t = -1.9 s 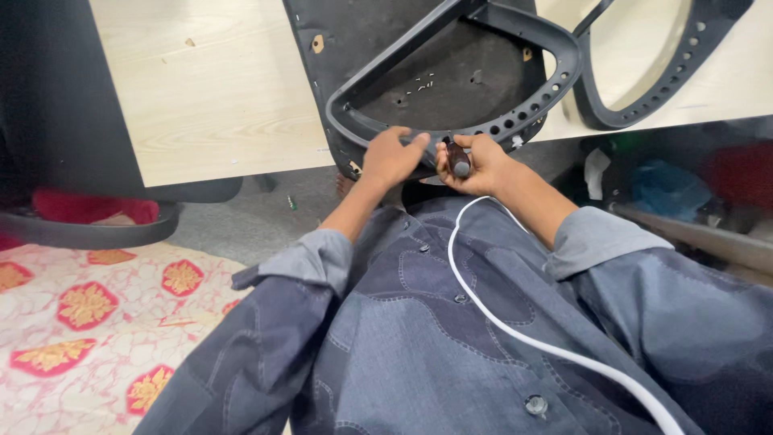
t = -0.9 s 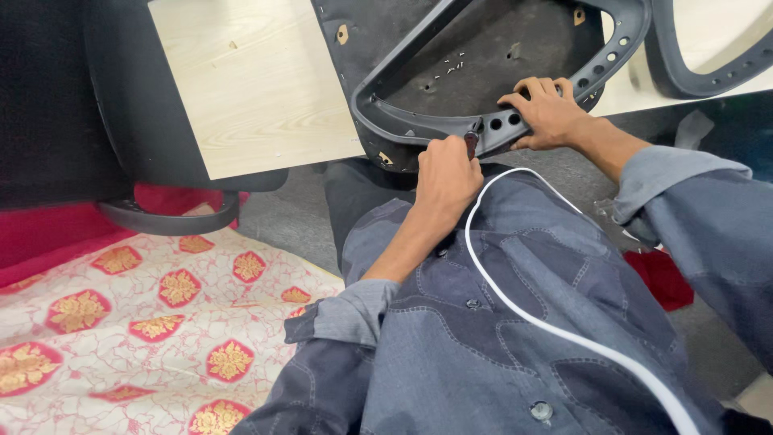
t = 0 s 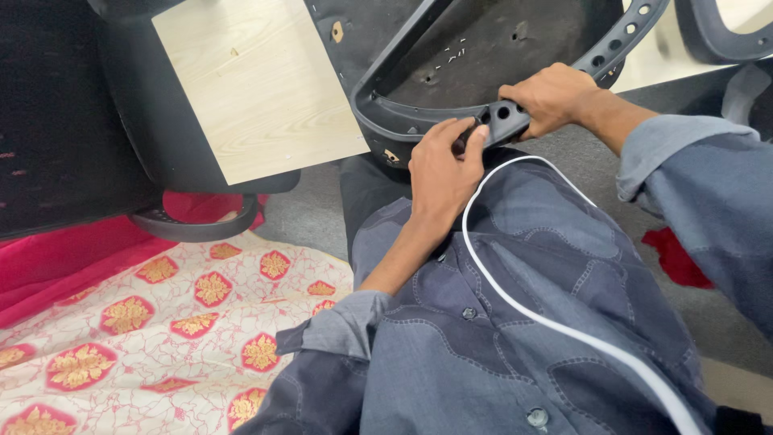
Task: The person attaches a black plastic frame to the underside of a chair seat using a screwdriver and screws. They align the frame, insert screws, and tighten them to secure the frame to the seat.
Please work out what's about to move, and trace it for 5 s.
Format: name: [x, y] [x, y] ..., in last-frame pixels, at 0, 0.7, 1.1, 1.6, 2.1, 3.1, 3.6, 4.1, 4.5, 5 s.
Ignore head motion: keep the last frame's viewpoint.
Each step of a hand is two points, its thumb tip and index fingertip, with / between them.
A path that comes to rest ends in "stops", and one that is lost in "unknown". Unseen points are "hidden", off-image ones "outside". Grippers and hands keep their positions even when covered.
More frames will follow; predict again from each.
red and black screwdriver: [466, 137] [473, 144] [485, 133] [481, 130] [471, 128] [478, 126] [474, 135] [480, 131] [484, 120] [475, 125]
left hand: [480, 131]/[467, 117] [466, 135]/[477, 144] [494, 140]/[502, 154] [487, 148]/[475, 142] [465, 110]/[472, 124] [481, 139]/[474, 127] [468, 121]/[474, 128] [486, 139]/[493, 152] [488, 149]/[483, 145] [490, 123]/[467, 109]

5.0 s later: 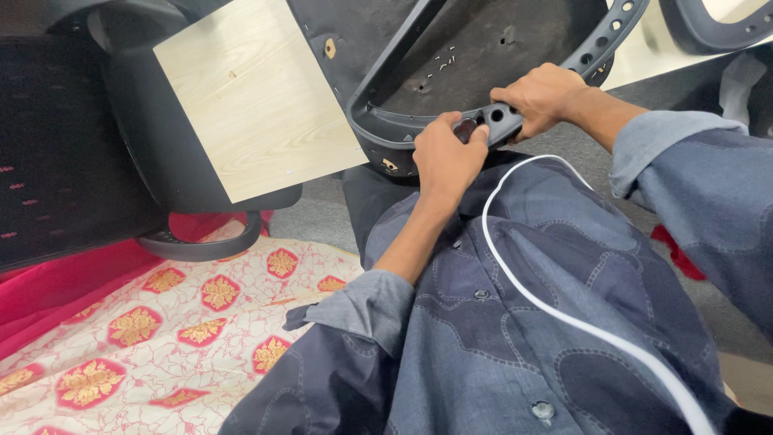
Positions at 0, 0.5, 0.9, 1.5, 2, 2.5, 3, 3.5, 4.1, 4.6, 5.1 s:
red and black screwdriver: [465, 129] [455, 128] [473, 126] [461, 128] [473, 129] [477, 125] [470, 128] [464, 131] [485, 127] [475, 132] [465, 137]
left hand: [480, 127]/[456, 115] [462, 129]/[448, 121] [468, 161]/[476, 141] [447, 111]/[460, 126] [467, 119]/[472, 119] [490, 130]/[477, 135] [479, 153]/[481, 139] [455, 116]/[465, 126] [493, 138]/[481, 136] [480, 146]/[479, 128] [460, 122]/[470, 127]

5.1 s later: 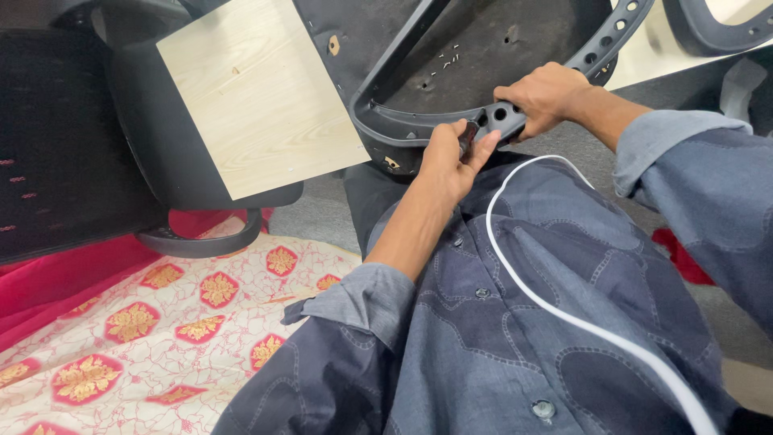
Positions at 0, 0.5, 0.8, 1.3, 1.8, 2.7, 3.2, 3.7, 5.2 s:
left hand: [463, 122]/[473, 127] [469, 141]/[472, 146] [472, 149]/[465, 135] [460, 117]/[473, 126] [481, 140]/[483, 149] [463, 132]/[474, 138] [472, 131]/[466, 139] [463, 157]/[467, 129] [463, 148]/[465, 136]

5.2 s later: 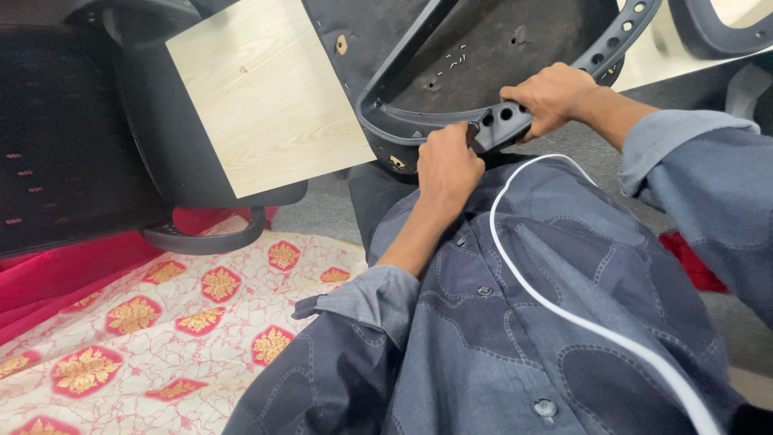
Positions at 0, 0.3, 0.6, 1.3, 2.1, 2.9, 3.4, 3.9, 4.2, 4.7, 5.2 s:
red and black screwdriver: [471, 133] [459, 134] [469, 144] [479, 146] [442, 147] [399, 147] [394, 146] [397, 148] [404, 147] [414, 144] [411, 145]
black plastic armrest frame: [506, 120] [506, 118] [503, 116] [504, 115] [481, 108] stops
left hand: [466, 148]/[467, 137] [468, 132]/[456, 133] [460, 131]/[472, 139] [489, 137]/[486, 143] [446, 153]/[438, 150] [392, 155]/[392, 155] [386, 156]/[387, 155] [388, 159]/[391, 157] [396, 157]/[398, 156] stops
right hand: [519, 146]/[515, 104] [518, 146]/[517, 104] [518, 142]/[514, 102] [518, 141]/[516, 101] [492, 74]/[497, 65] [449, 35]/[454, 24] [450, 25]/[463, 24] [472, 34]/[474, 30] [482, 54]/[484, 45] [492, 59]/[493, 50] [475, 82]/[466, 70]

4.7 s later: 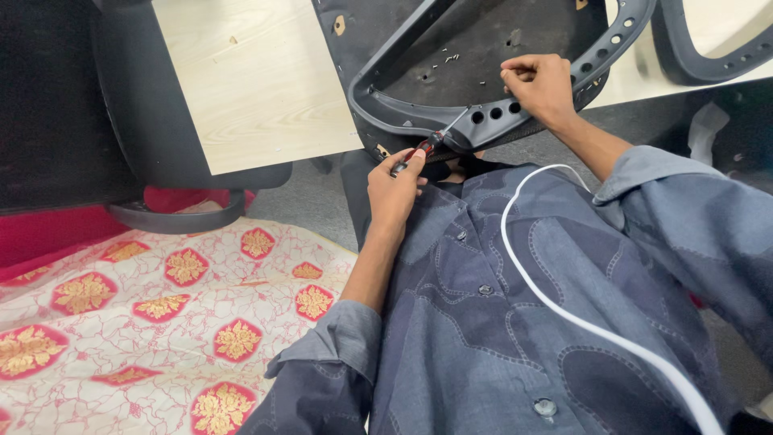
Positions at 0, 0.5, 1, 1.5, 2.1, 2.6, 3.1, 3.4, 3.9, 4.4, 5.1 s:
red and black screwdriver: [429, 144] [425, 144] [421, 144] [416, 144] [413, 144] [411, 144] [412, 142] [414, 143] [415, 144] [414, 142] [429, 134]
left hand: [421, 152]/[416, 152] [415, 153]/[414, 153] [409, 153]/[410, 154] [405, 153]/[406, 154] [403, 153]/[404, 154] [401, 154]/[403, 155] [402, 152]/[402, 153] [405, 151]/[404, 153] [406, 152]/[406, 153] [405, 150]/[405, 152] [407, 136]/[418, 139]
right hand: [506, 74]/[506, 66] [485, 94]/[478, 81] [481, 85]/[479, 78] [503, 82]/[482, 79] [497, 74]/[498, 64] [500, 77]/[492, 69] [504, 77]/[493, 71] [490, 78]/[494, 69] [488, 73]/[486, 68] [485, 66]/[489, 65] [495, 54]/[492, 55]

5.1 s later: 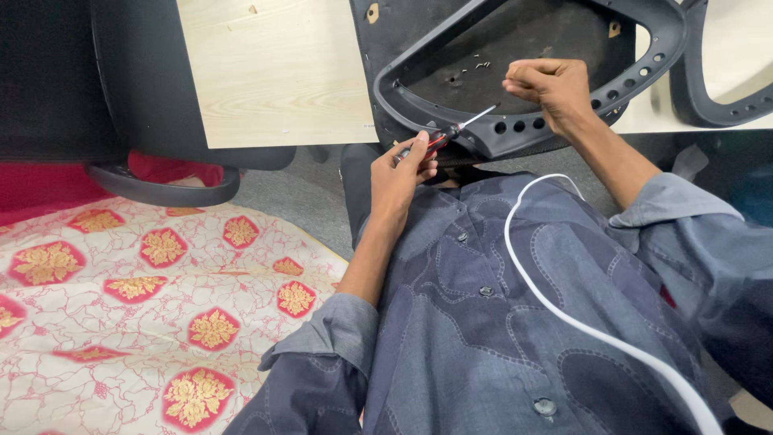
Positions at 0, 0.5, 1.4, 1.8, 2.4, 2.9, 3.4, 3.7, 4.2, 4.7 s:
red and black screwdriver: [443, 137] [434, 127] [437, 129] [418, 131] [404, 130] [404, 143] [381, 147] stops
black plastic armrest frame: [519, 129] [519, 129] [519, 129] [513, 125] [518, 118] [542, 119] [548, 116] stops
small black screw: [504, 91] [497, 80] [497, 84] [466, 81] [447, 80] [448, 101] [416, 110] [408, 112] stops
left hand: [423, 135]/[430, 141] [406, 131]/[420, 136] [405, 136]/[420, 139] [386, 139]/[403, 144] [372, 143]/[390, 146] [382, 148]/[393, 153] [374, 148]/[372, 150] stops
right hand: [515, 69]/[512, 69] [509, 77]/[504, 73] [507, 87]/[497, 73] [463, 125]/[470, 88] [451, 155]/[442, 105] [486, 165]/[469, 118] [493, 160]/[475, 117] stops

